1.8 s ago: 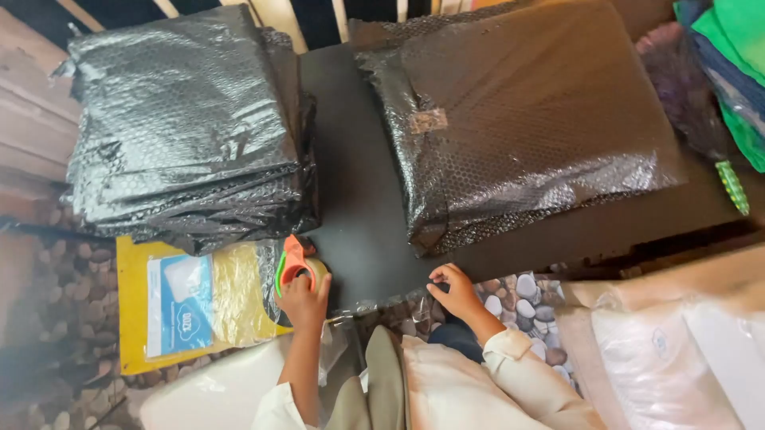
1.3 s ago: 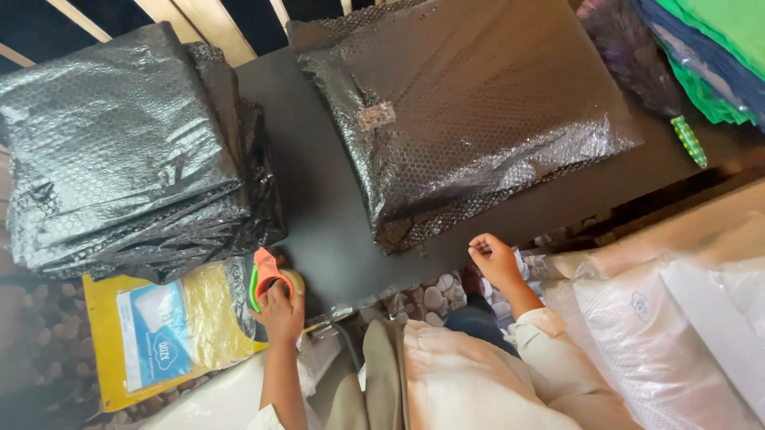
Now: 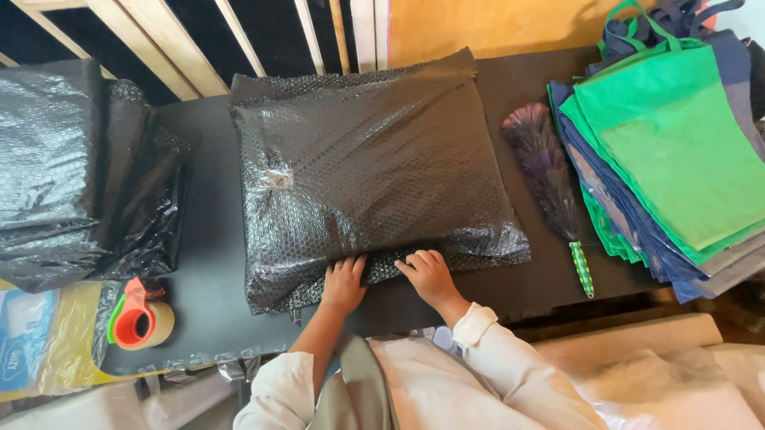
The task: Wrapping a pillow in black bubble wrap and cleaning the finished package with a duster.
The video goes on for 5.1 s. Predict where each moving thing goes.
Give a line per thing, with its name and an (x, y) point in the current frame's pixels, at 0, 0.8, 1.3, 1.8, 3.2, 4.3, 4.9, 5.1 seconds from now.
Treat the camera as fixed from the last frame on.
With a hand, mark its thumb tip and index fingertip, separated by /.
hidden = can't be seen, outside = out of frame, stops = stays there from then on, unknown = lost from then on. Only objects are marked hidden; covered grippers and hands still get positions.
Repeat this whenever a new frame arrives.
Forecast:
pillow in black bubble wrap: (373, 182) (371, 175) (370, 171) (368, 168) (368, 176) (360, 177) (356, 174) (357, 167)
strip of clear tape: hidden hidden hidden hidden hidden (142, 383) (179, 365) (269, 314)
left hand: (365, 286)/(364, 253) (374, 250)/(371, 248) (370, 243)/(368, 240) (371, 242)/(369, 238) (170, 411)/(166, 409) (128, 379)/(127, 384) (161, 371)/(158, 369) (260, 316)/(260, 311)
right hand: (405, 265)/(398, 264) (399, 245)/(398, 241) (432, 249)/(430, 239) (444, 235)/(446, 223) (397, 266)/(386, 236) (390, 265)/(392, 236) (399, 253)/(386, 237) (396, 249)/(387, 235)

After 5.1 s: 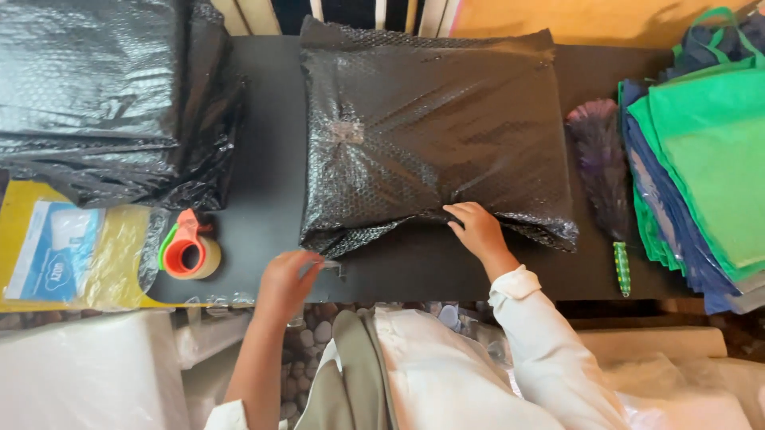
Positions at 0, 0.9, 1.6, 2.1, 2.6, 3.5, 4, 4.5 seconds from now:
pillow in black bubble wrap: (436, 134) (445, 138) (448, 136) (454, 135) (452, 134) (452, 133) (448, 133) (449, 140)
strip of clear tape: (329, 266) (454, 212) (452, 214) (453, 208) (447, 208) (453, 217) stops
left hand: (319, 266)/(321, 261) (441, 214)/(439, 216) (437, 208)/(439, 208) (442, 216)/(449, 190) (433, 218)/(434, 208) (370, 237)/(386, 203) (336, 250)/(329, 212) (331, 254)/(322, 245)
right hand: (452, 223)/(445, 208) (459, 214)/(462, 209) (453, 212)/(456, 203) (454, 209)/(458, 206) (451, 207)/(455, 205) (482, 227)/(492, 195) (498, 229)/(496, 199) (428, 250)/(422, 221)

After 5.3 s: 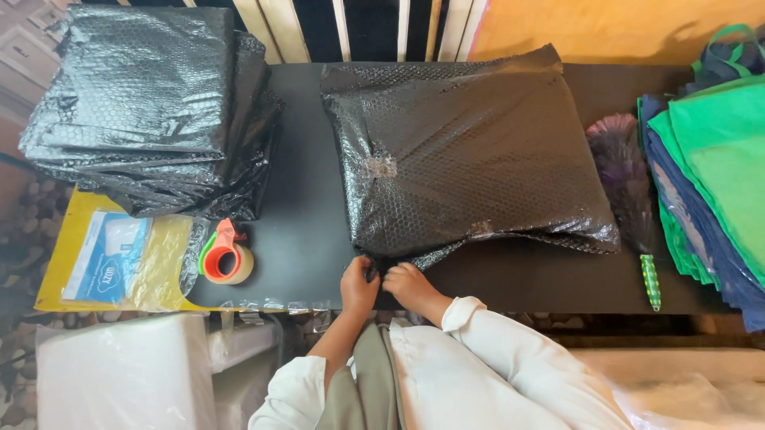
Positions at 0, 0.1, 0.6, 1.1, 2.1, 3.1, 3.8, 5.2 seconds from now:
strip of clear tape: hidden hidden hidden hidden hidden (234, 313) (246, 310) (374, 227)
left hand: (375, 274)/(369, 263) (378, 274)/(375, 261) (376, 277)/(379, 258) (376, 265)/(375, 259) (361, 243)/(355, 246) (227, 322)/(238, 326) (236, 315)/(231, 315) (362, 251)/(354, 234)
right hand: (385, 287)/(385, 289) (384, 287)/(386, 290) (378, 265)/(378, 270) (369, 255)/(371, 256) (368, 245)/(374, 232) (365, 240)/(373, 233) (364, 240)/(372, 232) (384, 217)/(384, 213)

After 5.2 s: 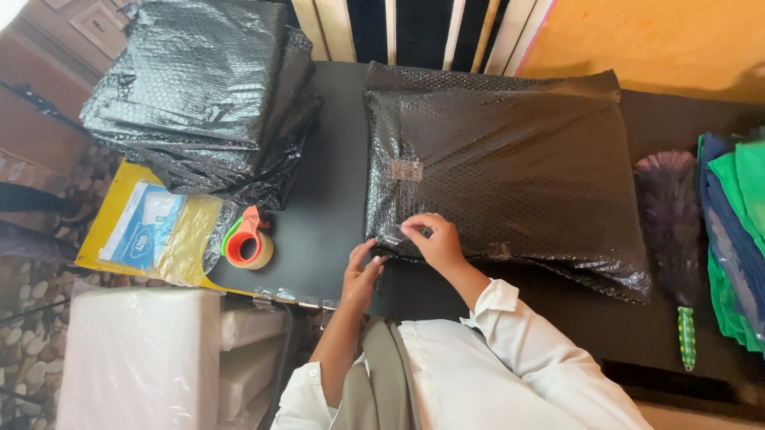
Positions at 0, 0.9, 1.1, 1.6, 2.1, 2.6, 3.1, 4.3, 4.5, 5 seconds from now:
pillow in black bubble wrap: (502, 173) (489, 174) (489, 173) (489, 170) (494, 171) (495, 171) (500, 172) (482, 166) (473, 168) (476, 163)
strip of clear tape: (392, 236) (378, 243) (375, 243) (377, 243) (381, 238) (386, 239) (387, 237) (351, 200) stops
left hand: (377, 259)/(372, 240) (372, 242)/(374, 239) (372, 240)/(374, 237) (379, 263)/(371, 237) (376, 242)/(372, 239) (378, 242)/(383, 231) (384, 261)/(384, 230) (394, 242)/(403, 207) (493, 289)/(511, 273) (517, 311)/(539, 291)
right hand: (402, 229)/(403, 225) (379, 255)/(377, 252) (382, 255)/(375, 246) (382, 246)/(378, 235) (382, 237)/(384, 234) (384, 256)/(387, 233) (390, 261)/(389, 232) (593, 289)/(604, 274) (574, 312)/(593, 299) (546, 305)/(558, 285)

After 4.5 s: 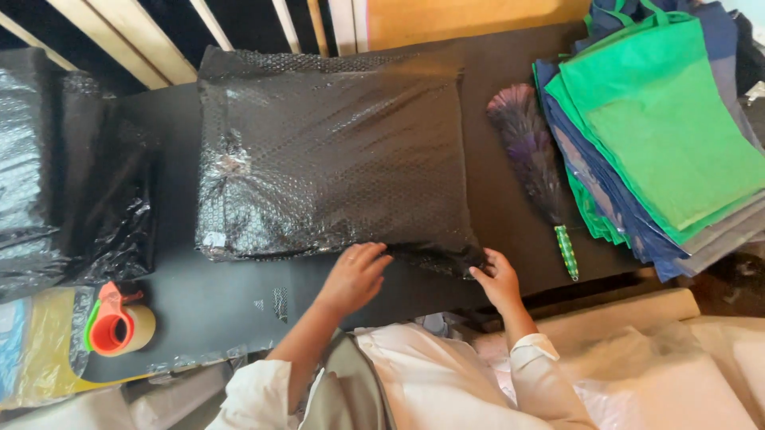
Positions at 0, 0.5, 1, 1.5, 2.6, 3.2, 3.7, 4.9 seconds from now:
left hand: (383, 279)/(392, 258) (421, 286)/(435, 259) (416, 273)/(422, 266) (436, 269)/(436, 265) (435, 262)/(441, 257) (434, 241)/(430, 241) (308, 285)/(305, 278) (156, 398)/(152, 400)
right hand: (469, 268)/(483, 249) (442, 271)/(447, 248) (443, 290)/(439, 250) (435, 273)/(434, 259) (450, 247)/(450, 247) (442, 247)/(453, 232) (445, 236)/(451, 226) (442, 235)/(451, 230)

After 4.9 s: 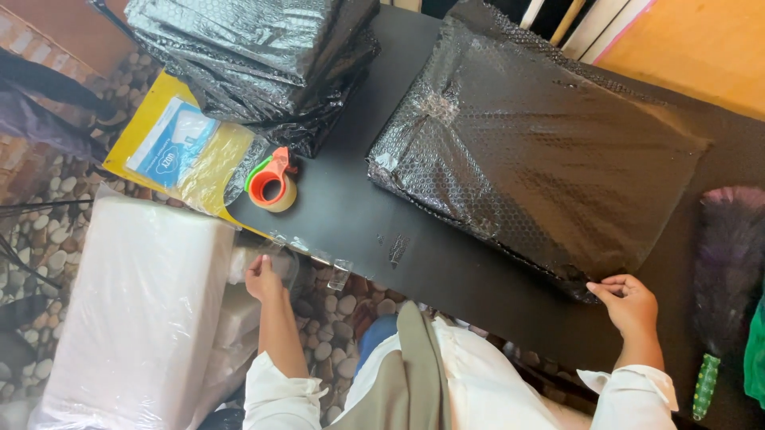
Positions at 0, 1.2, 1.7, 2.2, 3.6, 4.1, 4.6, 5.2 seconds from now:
pillow in black bubble wrap: (538, 155) (557, 158) (551, 153) (546, 152) (561, 152) (561, 161) (553, 150) (530, 157)
strip of clear tape: (276, 251) (594, 297) (589, 282) (593, 278) (603, 281) (603, 281) hidden hidden
left hand: (264, 258)/(260, 257) (588, 309)/(593, 300) (561, 293)/(597, 268) (559, 285)/(596, 262) (548, 278)/(559, 249) (508, 227)/(469, 224) (423, 154)/(381, 154) (433, 249)/(400, 217)
right hand: (590, 285)/(601, 286) (590, 288)/(601, 282) (588, 286)/(599, 280) (604, 280)/(607, 278) (674, 262)/(708, 247) (636, 204)/(662, 183) (541, 263)/(567, 240) (589, 233)/(595, 227)

